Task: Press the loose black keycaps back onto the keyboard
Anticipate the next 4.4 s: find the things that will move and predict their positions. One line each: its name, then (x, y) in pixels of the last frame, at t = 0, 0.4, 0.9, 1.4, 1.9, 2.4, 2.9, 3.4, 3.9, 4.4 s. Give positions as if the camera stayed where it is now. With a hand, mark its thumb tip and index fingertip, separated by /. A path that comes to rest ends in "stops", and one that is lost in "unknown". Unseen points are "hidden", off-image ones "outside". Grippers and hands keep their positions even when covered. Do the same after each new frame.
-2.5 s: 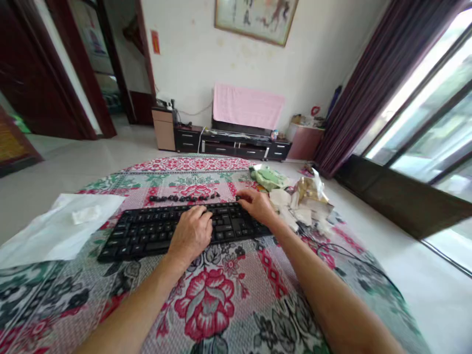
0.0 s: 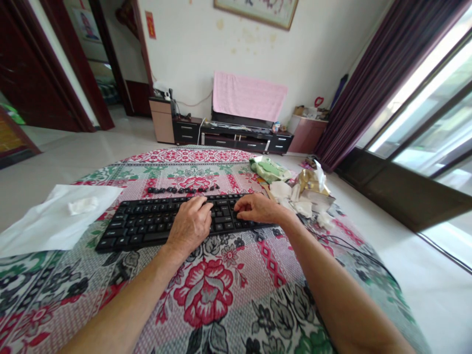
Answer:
small black keycap: (236, 211) (227, 210) (224, 209) (219, 207) (220, 206) (220, 206) (221, 206) (220, 203) (219, 204) (234, 201)
left hand: (209, 212)/(214, 204) (222, 217)/(226, 208) (222, 212)/(223, 212) (218, 209)/(218, 214) (217, 207)/(219, 213) (217, 207)/(218, 213) (219, 206)/(221, 210) (218, 205)/(219, 208) (217, 206)/(218, 214) (206, 205)/(207, 211)
right hand: (241, 215)/(236, 215) (234, 212)/(230, 214) (228, 207)/(225, 211) (226, 212)/(220, 208) (229, 209)/(220, 206) (223, 211)/(216, 201) (226, 207)/(215, 206) (220, 207)/(218, 203) (224, 206)/(218, 203) (239, 204)/(234, 204)

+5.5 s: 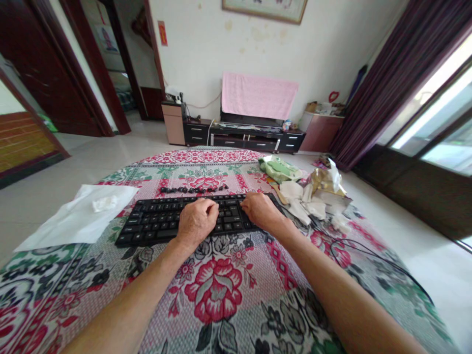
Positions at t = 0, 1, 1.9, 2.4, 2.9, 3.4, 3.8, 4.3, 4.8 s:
small black keycap: (226, 187) (226, 187) (226, 187) (226, 187) (226, 187) (226, 189) (225, 191) (225, 193) (222, 201)
left hand: (216, 205)/(217, 211) (211, 205)/(214, 203) (218, 222)/(215, 217) (222, 233)/(218, 215) (225, 226)/(220, 215) (227, 186)/(230, 186) (228, 184)/(232, 185) (224, 200)/(228, 190) (220, 206)/(223, 193)
right hand: (244, 205)/(246, 211) (254, 202)/(246, 199) (255, 209)/(249, 208) (256, 210)/(249, 208) (250, 201)/(243, 199) (247, 199)/(241, 200) (247, 200)/(242, 200) (242, 200)/(237, 196) (226, 206)/(222, 202)

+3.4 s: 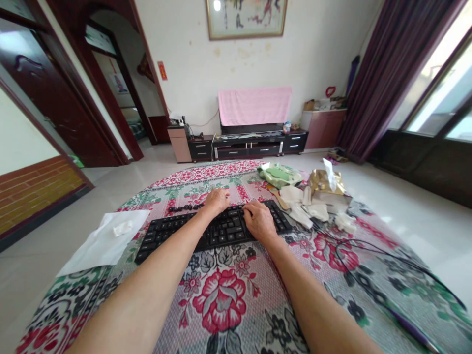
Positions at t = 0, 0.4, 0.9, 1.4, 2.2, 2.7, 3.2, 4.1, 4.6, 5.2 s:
small black keycap: (225, 202) (225, 204) (224, 206) (222, 214) stops
left hand: (227, 198)/(231, 198) (229, 197)/(233, 197) (223, 213)/(227, 203) (220, 219)/(223, 207) (219, 218)/(223, 207) (218, 219)/(223, 209) (220, 219)/(223, 213) (220, 218)/(223, 214) (222, 218)/(225, 211) (222, 221)/(224, 216)
right hand: (246, 210)/(241, 211) (246, 210)/(242, 211) (241, 211)/(235, 207) (226, 219)/(222, 215) (227, 220)/(221, 217) (227, 220)/(223, 218) (228, 219)/(222, 217) (225, 222)/(221, 218) (228, 215)/(226, 211) (228, 219)/(223, 215)

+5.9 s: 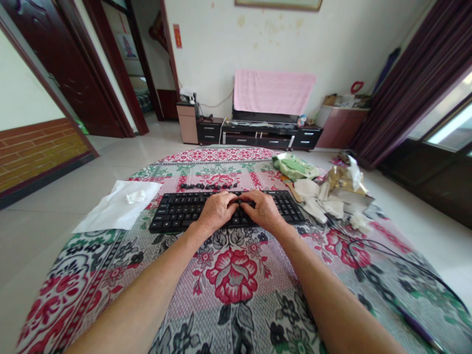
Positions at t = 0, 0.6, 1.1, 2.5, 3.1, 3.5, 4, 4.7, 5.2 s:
left hand: (237, 205)/(239, 200) (234, 201)/(239, 201) (237, 206)/(242, 203) (235, 203)/(237, 207) (221, 196)/(221, 197) (224, 197)/(222, 197) (224, 197)/(222, 197) (224, 198)/(223, 195) (230, 196)/(235, 192)
right hand: (244, 204)/(238, 199) (245, 202)/(239, 199) (244, 203)/(238, 201) (252, 193)/(248, 193) (252, 195)/(247, 195) (254, 194)/(249, 195) (238, 185)/(235, 181) (241, 185)/(239, 183) (243, 196)/(239, 192)

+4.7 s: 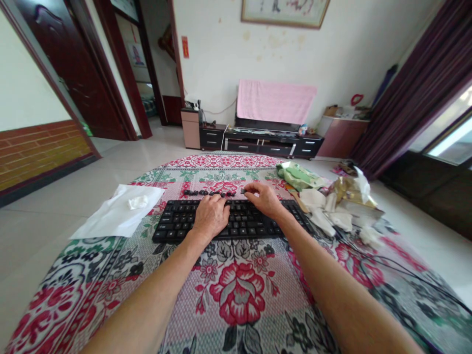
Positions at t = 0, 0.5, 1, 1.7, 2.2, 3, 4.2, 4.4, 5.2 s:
small black keycap: (243, 191) (242, 200) (240, 203) (239, 203) (238, 204) (240, 205) (242, 211) stops
left hand: (228, 206)/(227, 203) (235, 205)/(240, 200) (238, 203)/(241, 200) (240, 203)/(239, 201) (238, 203)/(238, 205) (238, 207)/(241, 202) (240, 212)/(240, 212) stops
right hand: (247, 193)/(244, 191) (249, 205)/(245, 200) (243, 207)/(237, 201) (243, 204)/(240, 202) (241, 208)/(238, 204) (245, 207)/(240, 204) (246, 212)/(240, 213) stops

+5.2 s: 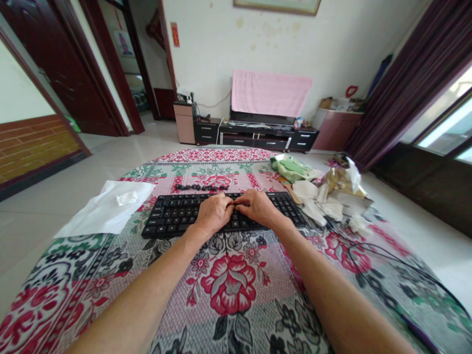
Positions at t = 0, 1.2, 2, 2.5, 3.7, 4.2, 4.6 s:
left hand: (232, 205)/(233, 206) (231, 204)/(233, 206) (232, 205)/(234, 207) (232, 205)/(234, 207) (209, 195)/(208, 196) stops
right hand: (238, 206)/(232, 207) (238, 205)/(234, 203) (238, 206)/(234, 204) (239, 205)/(234, 206) (251, 195)/(248, 195) (232, 187)/(230, 187) (232, 187)/(227, 187)

